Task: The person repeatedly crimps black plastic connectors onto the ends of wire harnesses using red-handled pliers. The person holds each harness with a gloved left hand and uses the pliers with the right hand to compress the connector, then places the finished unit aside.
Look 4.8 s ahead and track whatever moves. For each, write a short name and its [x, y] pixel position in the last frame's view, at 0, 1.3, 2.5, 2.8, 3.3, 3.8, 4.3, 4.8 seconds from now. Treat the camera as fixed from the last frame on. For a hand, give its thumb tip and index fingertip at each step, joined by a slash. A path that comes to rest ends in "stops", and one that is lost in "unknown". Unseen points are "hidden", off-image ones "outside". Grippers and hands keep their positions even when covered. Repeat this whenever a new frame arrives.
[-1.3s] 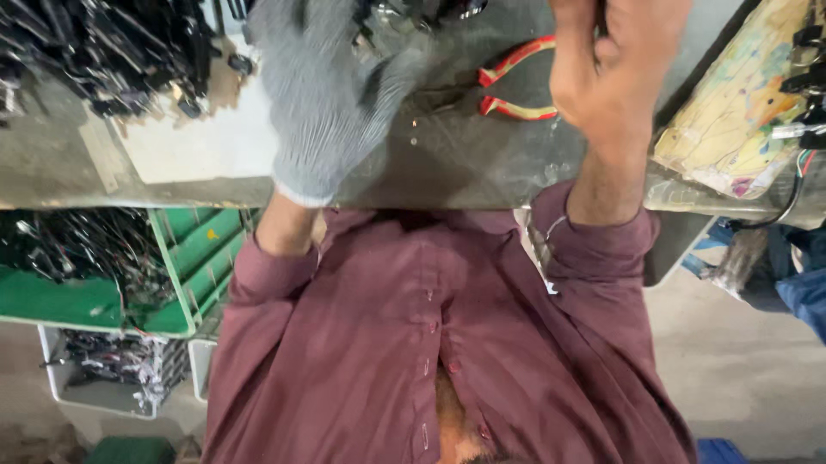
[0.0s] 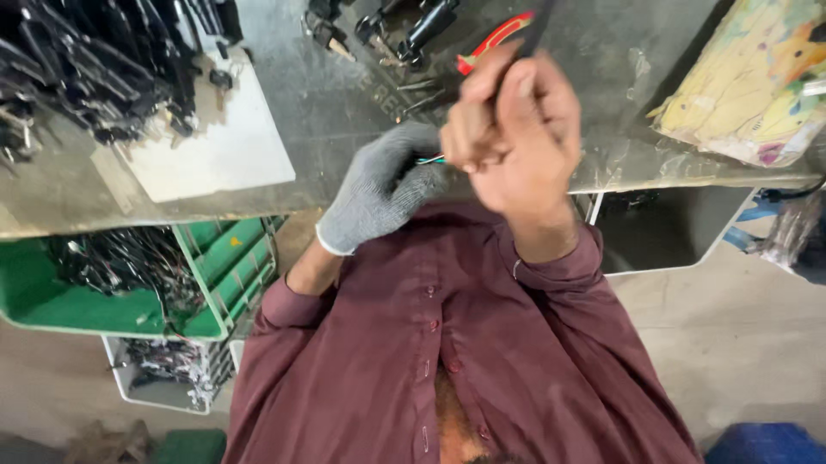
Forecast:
black-sleeved wire harness with round connector: [519, 58] [364, 138] [400, 46] [370, 147] [328, 143] [323, 104] [313, 122] [319, 118]
black ignition lock barrel: hidden hidden [410, 113] [397, 124] [375, 144] [380, 138] [384, 132] [397, 136]
left hand: [432, 168]/[437, 144] [361, 113]/[328, 57] [394, 90]/[405, 56] [415, 136]/[402, 113] [440, 135]/[416, 107] [411, 121]/[414, 96] [437, 120]/[423, 84] [435, 130]/[424, 80]
right hand: [504, 113]/[478, 130] [400, 162]/[415, 144] [433, 124]/[452, 57] [483, 122]/[447, 105] [440, 139]/[445, 100] [456, 115]/[451, 85] [455, 123]/[456, 85] [457, 129]/[448, 95]

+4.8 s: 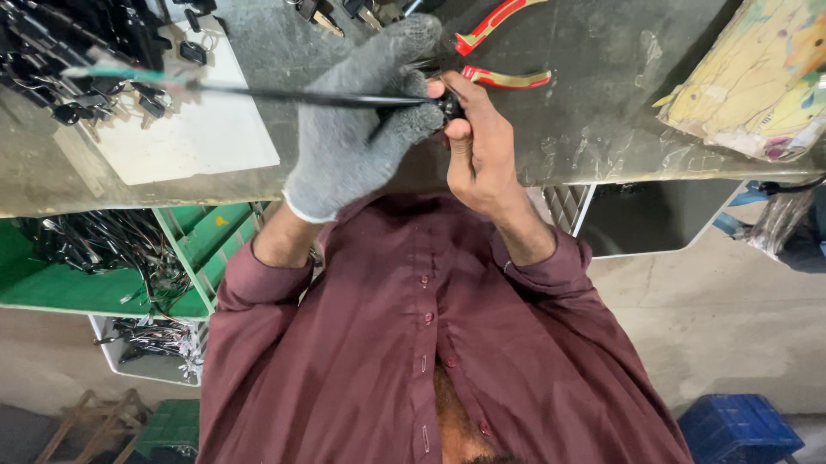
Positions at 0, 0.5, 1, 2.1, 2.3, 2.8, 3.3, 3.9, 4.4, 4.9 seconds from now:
red-and-yellow-handled pliers: [472, 59] [472, 59] [472, 59] [526, 79] [469, 112] [460, 116] [461, 133] [460, 147] [485, 71] [529, 37]
black-sleeved wire harness with round connector: [303, 98] [328, 36] [340, 149] [440, 54] [456, 61] [436, 69] [458, 59] [505, 95] hidden hidden
black ignition lock barrel: [387, 120] hidden hidden [407, 130] [405, 150] [395, 161] [406, 142] [403, 186] hidden hidden
left hand: [428, 114]/[418, 59] [446, 119]/[424, 66] [426, 176]/[441, 140] [408, 150]/[419, 113] [411, 152]/[413, 110] [425, 186]/[403, 95] [412, 157]/[393, 96] [421, 200]/[436, 116] [288, 98]/[222, 21] [454, 87]/outside
right hand: [452, 113]/[443, 75] [467, 110]/[445, 102] [447, 157]/[423, 151] [467, 107]/[485, 73] [456, 118]/[456, 92] [425, 130]/[454, 105] [451, 129]/[466, 112] [421, 144]/[442, 112] [445, 90]/[485, 48] unknown

